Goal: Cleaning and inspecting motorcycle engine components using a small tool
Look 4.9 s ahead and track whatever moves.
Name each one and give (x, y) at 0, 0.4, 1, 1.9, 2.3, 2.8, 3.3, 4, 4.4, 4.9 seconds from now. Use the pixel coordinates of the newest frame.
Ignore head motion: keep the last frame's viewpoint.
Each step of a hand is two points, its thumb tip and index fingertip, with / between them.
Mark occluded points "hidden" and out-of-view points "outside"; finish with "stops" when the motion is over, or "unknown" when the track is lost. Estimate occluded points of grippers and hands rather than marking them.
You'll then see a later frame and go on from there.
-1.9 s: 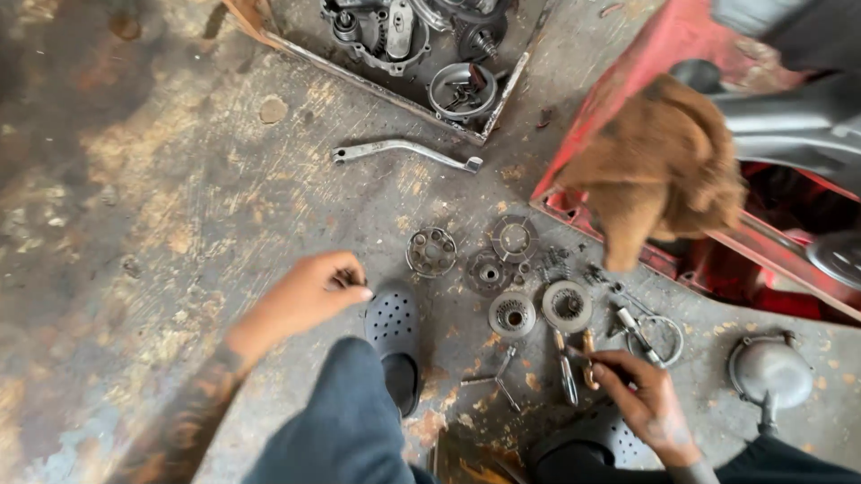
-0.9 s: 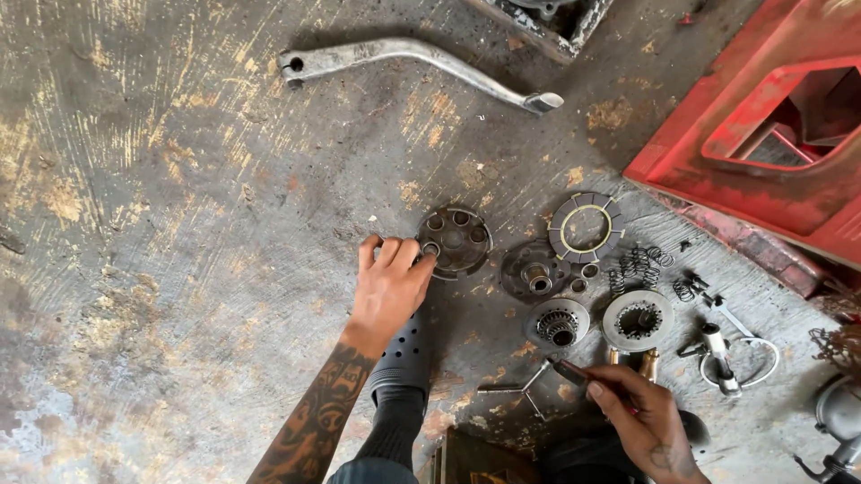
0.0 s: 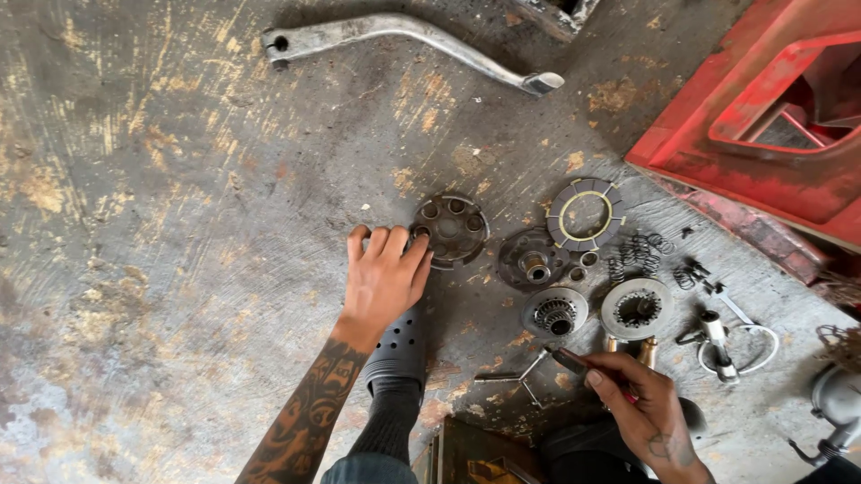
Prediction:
pink-handled small brush: (587, 370) (608, 345) (634, 349) (715, 444) outside outside outside outside outside outside
small metal spring cup: (577, 274) (577, 274) (555, 294) (509, 334) hidden outside outside outside outside outside
left hand: (425, 247)/(422, 233) (511, 289)/(525, 285) (544, 284)/(550, 275) (482, 329)/(487, 302) unknown
right hand: (593, 378)/(586, 364) (622, 361)/(615, 342) (643, 364)/(641, 354) (721, 464)/(711, 432) unknown

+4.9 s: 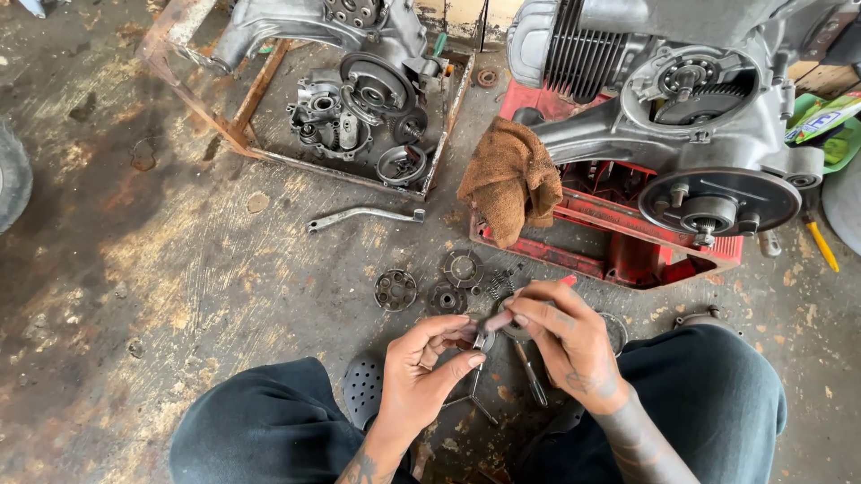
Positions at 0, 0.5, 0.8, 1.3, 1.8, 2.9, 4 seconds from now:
pink-handled small brush: (509, 316) (507, 322) (505, 325) (501, 334) (510, 310) (499, 328) (495, 334)
small metal spring cup: (482, 340) (478, 339) (478, 338) (472, 340) (473, 337) (469, 338) (457, 334)
left hand: (480, 364)/(467, 322) (479, 360)/(471, 346) (479, 357)/(469, 343) (475, 360)/(458, 347) (474, 360)/(452, 346) (469, 357)/(466, 328) (457, 353)/(444, 316)
right hand: (521, 320)/(510, 304) (519, 324)/(510, 309) (516, 329)/(505, 314) (520, 320)/(508, 306) (526, 319)/(512, 303) (511, 338)/(501, 318) (503, 358)/(501, 340)

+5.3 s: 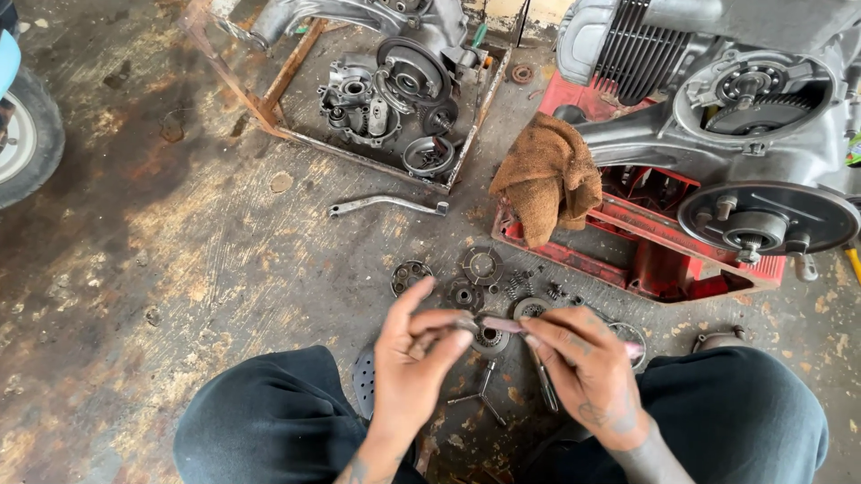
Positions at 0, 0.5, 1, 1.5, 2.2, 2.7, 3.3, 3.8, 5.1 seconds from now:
pink-handled small brush: (522, 328) (513, 338) (512, 335) (521, 331) (510, 342) (520, 330) (506, 341) stops
small metal spring cup: (465, 327) (469, 329) (471, 332) (446, 316) (467, 333) (428, 311) (461, 329) (448, 330) (440, 325)
left hand: (469, 343)/(433, 278) (467, 349)/(433, 283) (471, 349)/(441, 281) (444, 333)/(414, 276) (471, 351)/(442, 284) (429, 328)/(421, 295) (466, 345)/(457, 316) (451, 347)/(429, 297) (443, 339)/(430, 316)
right hand: (530, 343)/(521, 317) (518, 352)/(513, 329) (520, 349)/(514, 327) (529, 348)/(524, 326) (515, 355)/(511, 334) (522, 350)/(520, 325) (510, 355)/(504, 334) stops

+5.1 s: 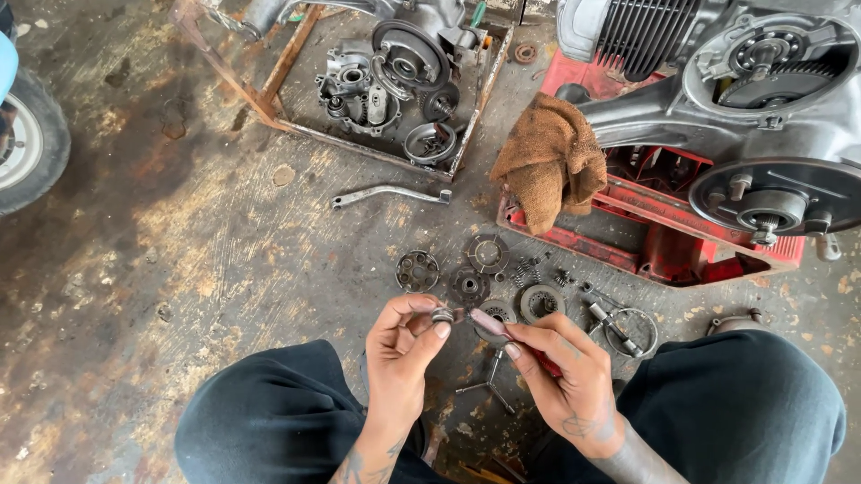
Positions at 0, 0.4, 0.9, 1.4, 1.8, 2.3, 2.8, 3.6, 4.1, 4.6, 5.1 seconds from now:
pink-handled small brush: (511, 337) (506, 334) (502, 334) (503, 339) (507, 336) (506, 338) (505, 335) (510, 342) (584, 286) (641, 325) (588, 368)
small metal spring cup: (443, 317) (459, 322) (455, 318) (457, 328) (459, 325) (430, 309) (452, 321) (435, 312) (286, 278) (30, 380) (332, 309)
left hand: (446, 332)/(432, 309) (464, 337)/(447, 302) (459, 335)/(437, 294) (464, 346)/(432, 285) (464, 341)/(441, 287) (433, 324)/(426, 292) (453, 335)/(442, 311) (437, 329)/(412, 277) (299, 295)/(271, 263) (48, 385)/outside (337, 316)/(338, 301)
right hand: (513, 352)/(509, 330) (511, 348)/(504, 328) (507, 346)/(501, 327) (507, 353)/(503, 331) (510, 350)/(505, 328) (510, 352)/(507, 330) (509, 349)/(504, 329) (512, 354)/(509, 332) (586, 313)/(586, 292) (645, 350)/(647, 331) (596, 385)/(588, 374)

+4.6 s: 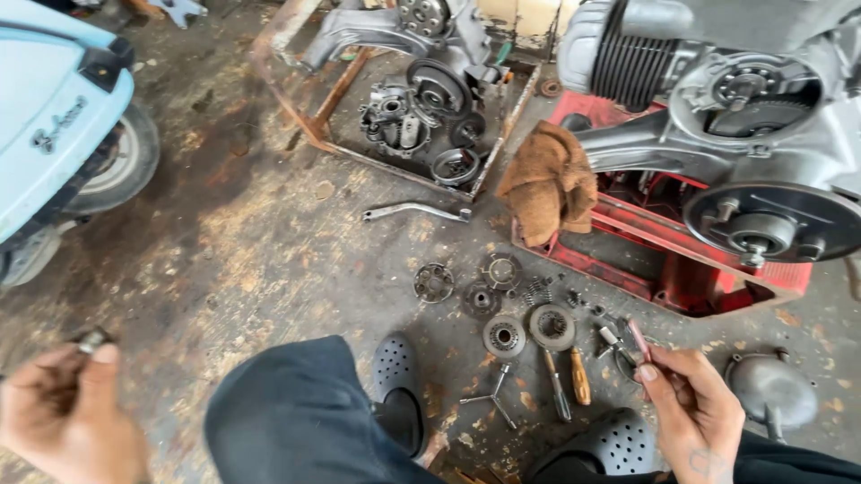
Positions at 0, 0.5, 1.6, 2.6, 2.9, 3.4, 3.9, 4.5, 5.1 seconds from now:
pink-handled small brush: (644, 350) (596, 394) (560, 429) (551, 419) (552, 416) (580, 384) (554, 351) (547, 339) (462, 376)
small metal spring cup: (94, 343) (350, 313) hidden hidden hidden hidden (459, 329) stops
small metal spring cup: (513, 295) (513, 295) (513, 295) (513, 295) (513, 295) (513, 295) (505, 302) (495, 309) (411, 292)
left hand: (107, 350)/(69, 351) (354, 321)/(356, 306) (445, 333)/(445, 334) (453, 340)/(455, 340) (454, 340)/(457, 339) (468, 311)/(474, 308) (437, 325)/(444, 319) (440, 346)/(449, 328) (437, 351)/(438, 329)
right hand: (648, 376)/(650, 356) (604, 412)/(596, 400) (565, 440)/(560, 429) (556, 430)/(550, 418) (558, 427)/(553, 416) (581, 389)/(575, 390) (539, 363)/(556, 360) (525, 346)/(533, 356) (455, 350)/(452, 356)

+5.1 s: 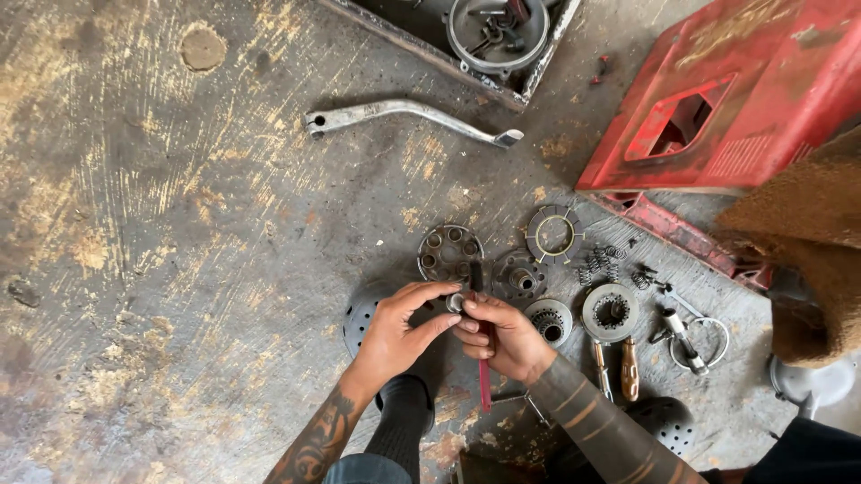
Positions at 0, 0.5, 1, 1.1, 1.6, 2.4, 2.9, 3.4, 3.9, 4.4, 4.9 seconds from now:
pink-handled small brush: (480, 336) (596, 398) outside outside outside outside outside outside outside outside outside
small metal spring cup: (456, 302) (252, 288) outside outside outside outside outside outside outside outside outside
left hand: (456, 321)/(453, 290) (274, 311)/(250, 271) unknown
right hand: (467, 301)/(462, 305) (573, 383)/(545, 372) outside outside outside outside outside outside outside outside outside

